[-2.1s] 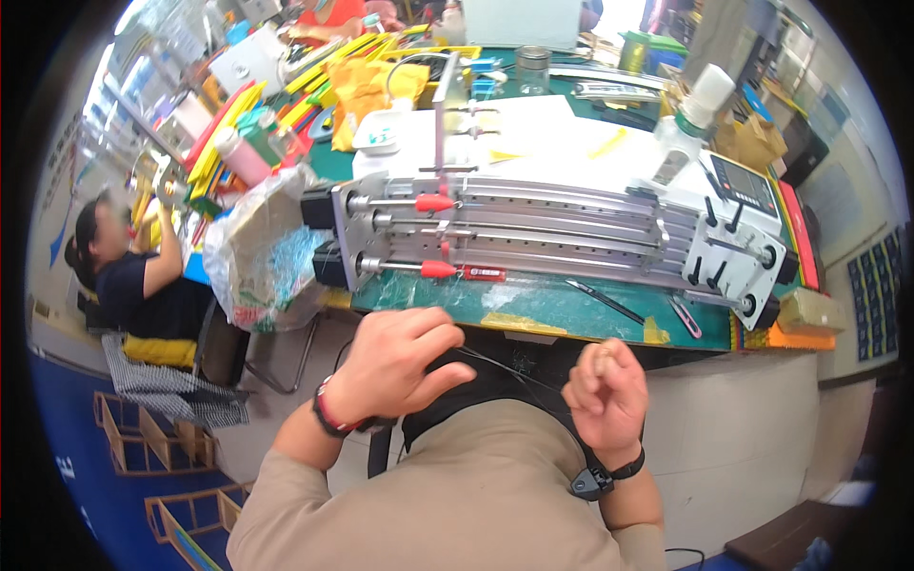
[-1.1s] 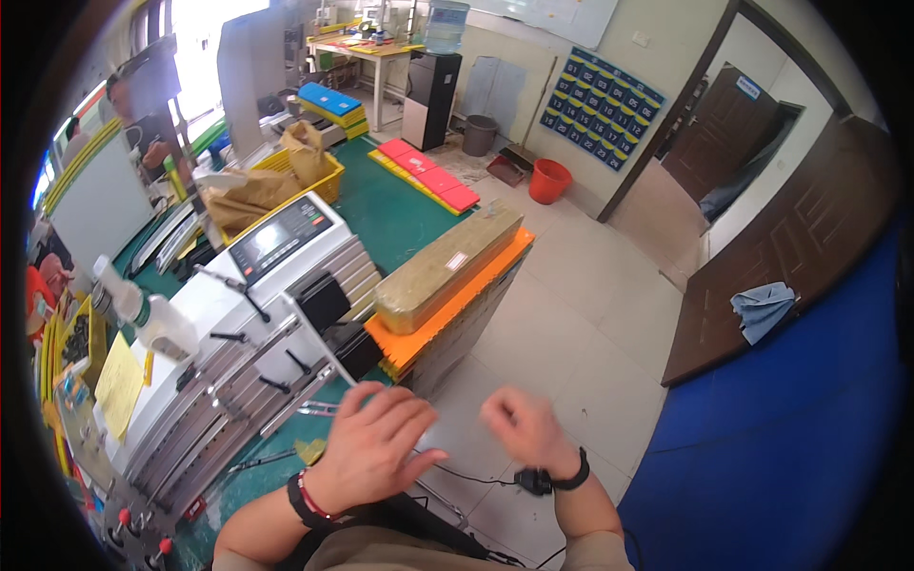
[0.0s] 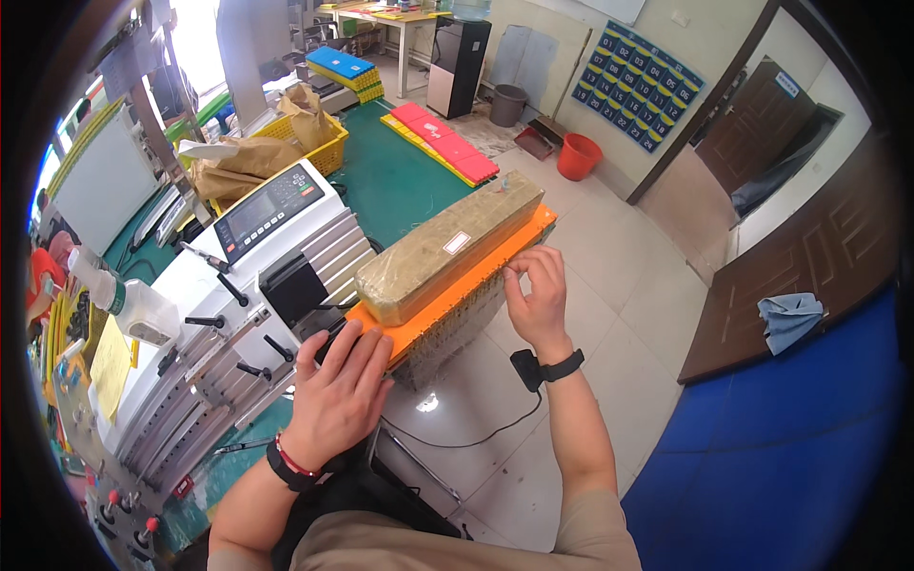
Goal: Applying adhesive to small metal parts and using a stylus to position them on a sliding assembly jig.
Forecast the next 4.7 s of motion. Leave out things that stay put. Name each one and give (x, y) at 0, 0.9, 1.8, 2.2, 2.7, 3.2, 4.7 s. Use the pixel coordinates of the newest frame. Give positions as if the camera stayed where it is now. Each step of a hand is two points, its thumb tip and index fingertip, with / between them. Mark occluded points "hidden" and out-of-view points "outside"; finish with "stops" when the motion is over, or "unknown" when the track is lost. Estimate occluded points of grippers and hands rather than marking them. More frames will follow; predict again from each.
thin line with small metal end: hidden (359, 494) (283, 448) (298, 386) (314, 421) (236, 510) (180, 491)
left hand: (380, 385)/(384, 340) (351, 503)/(345, 499) (264, 455)/(268, 450) (279, 420)/(271, 404) (293, 431)/(316, 423) outside (182, 508)/(176, 507)
right hand: (509, 271)/(514, 268) (367, 503)/(368, 498) (295, 453)/(298, 452) (321, 357)/(330, 364) (353, 478)/(353, 485) (279, 413)/(286, 427) (181, 475)/(184, 469)

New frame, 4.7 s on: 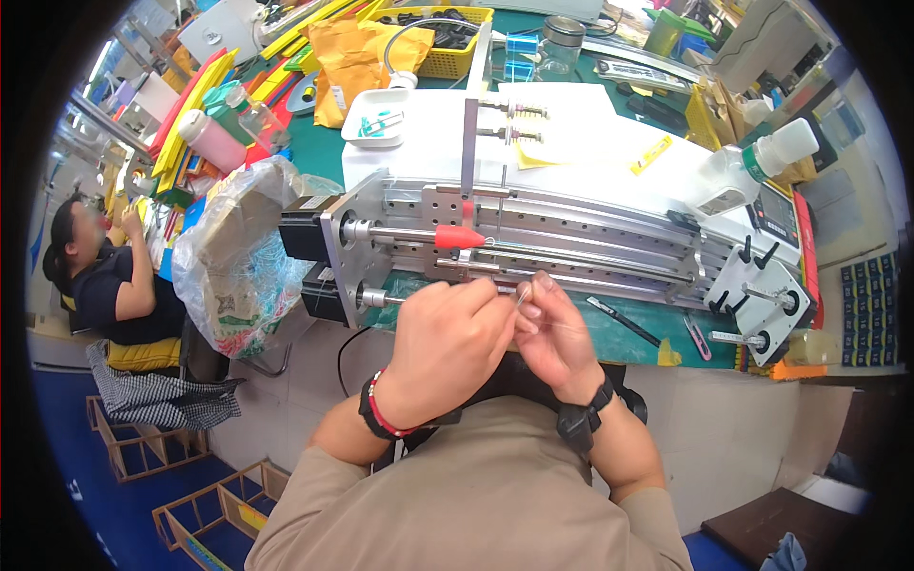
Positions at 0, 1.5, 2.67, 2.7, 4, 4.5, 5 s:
left hand: (501, 316)/(503, 311) (514, 377)/(511, 371) (562, 352)/(546, 324) (553, 351)/(526, 321) (716, 395)/(757, 375) stops
right hand: (538, 286)/(541, 282) (782, 281)/(777, 289) (694, 314)/(691, 329) (685, 326)/(680, 341) (796, 370)/(795, 372) (793, 375)/(796, 376) (799, 372)/(802, 373)

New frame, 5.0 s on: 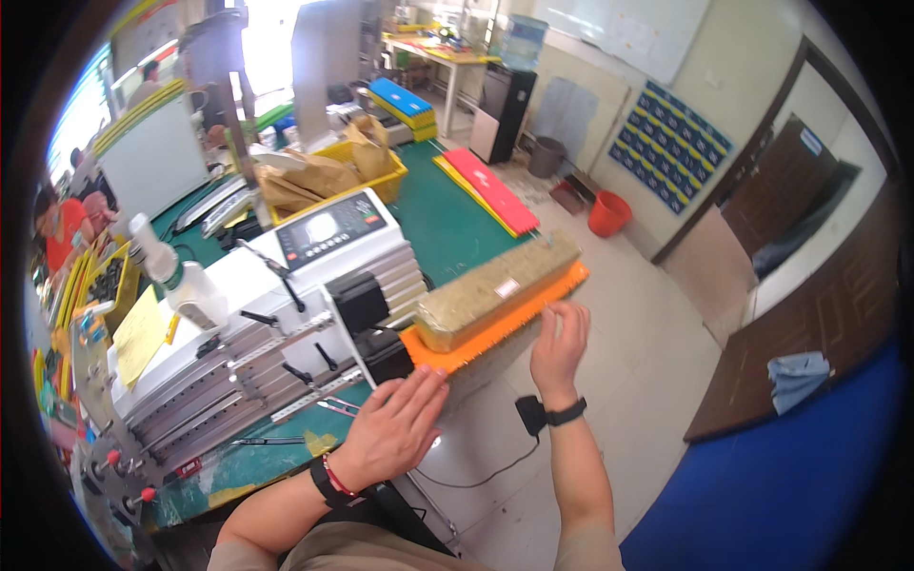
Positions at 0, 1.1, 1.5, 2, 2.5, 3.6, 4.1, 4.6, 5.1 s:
thin line with small metal end: hidden (280, 477) (299, 378) (316, 398) (208, 450) (129, 448) (136, 439) (144, 463) hidden
left hand: (431, 431)/(441, 387) (272, 485)/(267, 477) (260, 432)/(276, 423) (289, 372)/(326, 356) (140, 502)/(157, 513) (132, 459)/(119, 450) (150, 457)/(131, 451) (152, 470)/(142, 463) (143, 465)/(138, 460)
right hand: (545, 312)/(549, 309) (283, 481)/(287, 474) (333, 328)/(347, 343) (314, 414)/(319, 427) (293, 356)/(294, 375) (137, 442)/(129, 433) (141, 434)/(134, 422) (152, 476)/(146, 471) (250, 508)/(246, 505)

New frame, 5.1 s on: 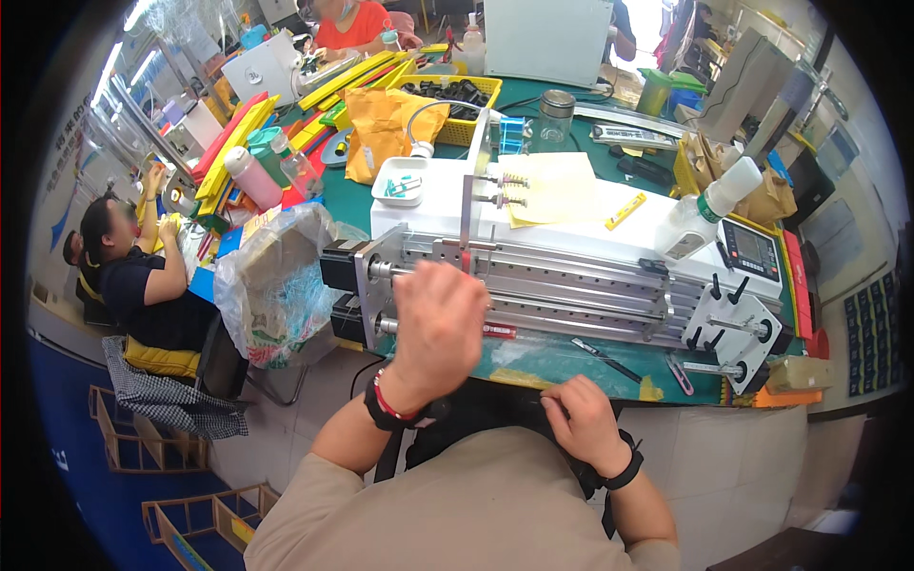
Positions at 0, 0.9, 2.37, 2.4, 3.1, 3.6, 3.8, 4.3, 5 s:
white glue bottle with green nozzle: (735, 184) (735, 184) (735, 184) (735, 184) (691, 252) (531, 226) (526, 225) (544, 227) (521, 307)
left hand: (480, 304)/(483, 297) (531, 406)/(516, 406) (517, 428)/(493, 418) (512, 427)/(487, 417) (473, 296)/(459, 264) (470, 333)/(462, 326) (475, 335)/(466, 330) (463, 329)/(451, 320) (458, 372)/(453, 368)
right hand: (545, 404)/(550, 400) (542, 399)/(551, 397) (705, 311)/(722, 289) (719, 281)/(738, 257) (679, 253)/(685, 229) (502, 233)/(523, 208) (508, 227)/(517, 213) (516, 231)/(537, 207) (492, 313)/(509, 289)

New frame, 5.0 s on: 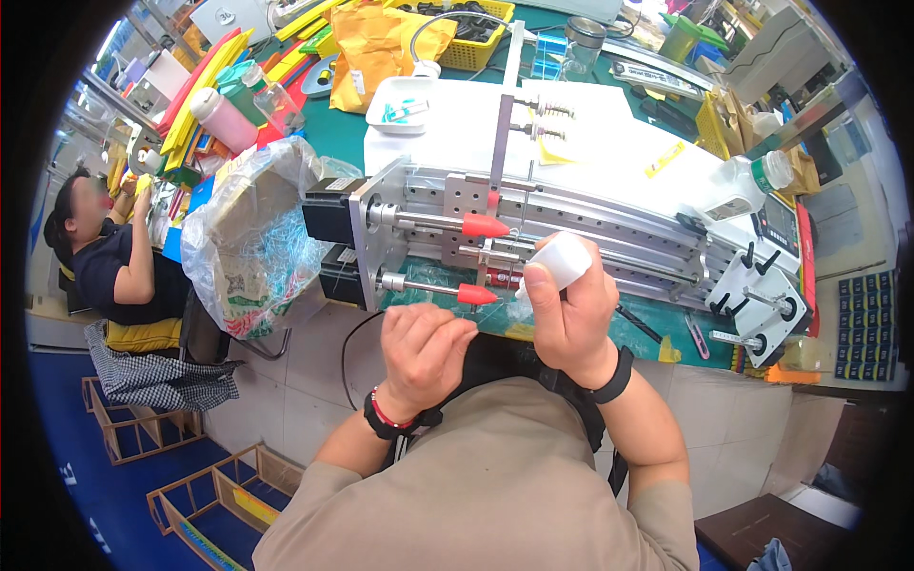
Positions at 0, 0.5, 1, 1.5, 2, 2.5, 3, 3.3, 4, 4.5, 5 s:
white glue bottle with green nozzle: (561, 264) (584, 266) (825, 169) (794, 161) stops
black stylus knife: (638, 324) (638, 324) (638, 324) (618, 313) (602, 374) (573, 366) (533, 350) (569, 326) (579, 307) (540, 337) (659, 380)
left hand: (470, 331)/(467, 328) (486, 337)/(488, 332) (491, 336)/(493, 334) (517, 311)/(513, 304) (482, 303)/(511, 289) (474, 304)/(504, 288) (479, 303)/(487, 292) (510, 300)/(506, 285) (518, 291)/(517, 277) (484, 305)/(499, 293) (452, 280)/(461, 269)
right hand: (522, 268)/(543, 240) (545, 272)/(567, 244) (804, 151)/(811, 154) (618, 331)/(626, 323) (604, 375)/(590, 369) (545, 364)/(559, 347) (510, 349)/(517, 334) (554, 325)/(548, 315) (568, 308)/(558, 297) (535, 335)/(533, 324) (671, 376)/(652, 367)

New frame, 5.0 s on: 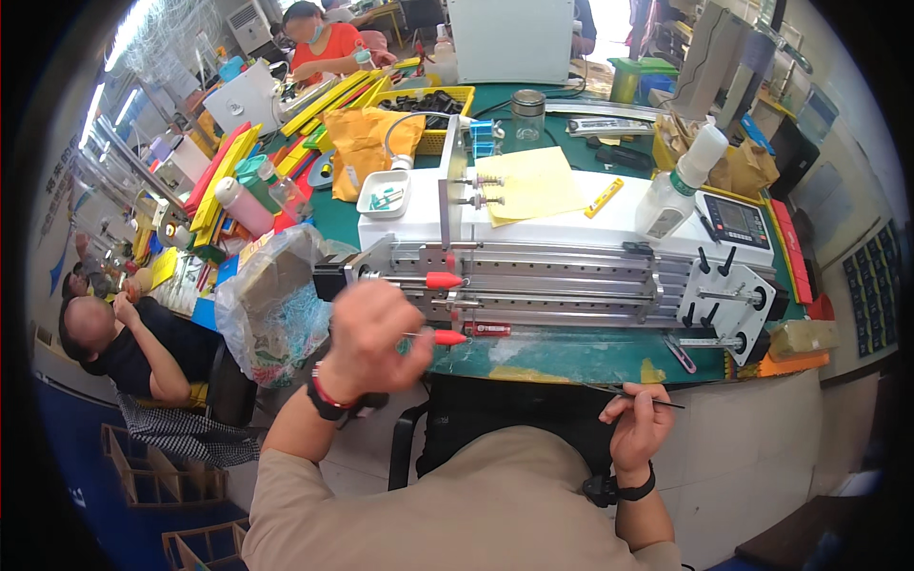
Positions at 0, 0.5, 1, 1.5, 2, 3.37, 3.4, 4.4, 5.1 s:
black stylus knife: (636, 397) (560, 336) (535, 318) (526, 318) (612, 379) (626, 341) stops
left hand: (424, 328)/(427, 316) (460, 317)/(480, 307) (453, 290)/(465, 277) (458, 288)/(460, 278) (455, 280)/(468, 272) (533, 387)/(521, 381) (532, 386)/(520, 381) (415, 420)/(428, 389) (335, 399)/(331, 399)
right hand: (646, 391)/(627, 386) (548, 341)/(542, 314) (517, 318)/(512, 299) (506, 320)/(502, 299) (633, 363)/(608, 369) (723, 346)/(715, 353) (721, 348)/(712, 354) (696, 349)/(685, 345) (699, 344)/(686, 345)

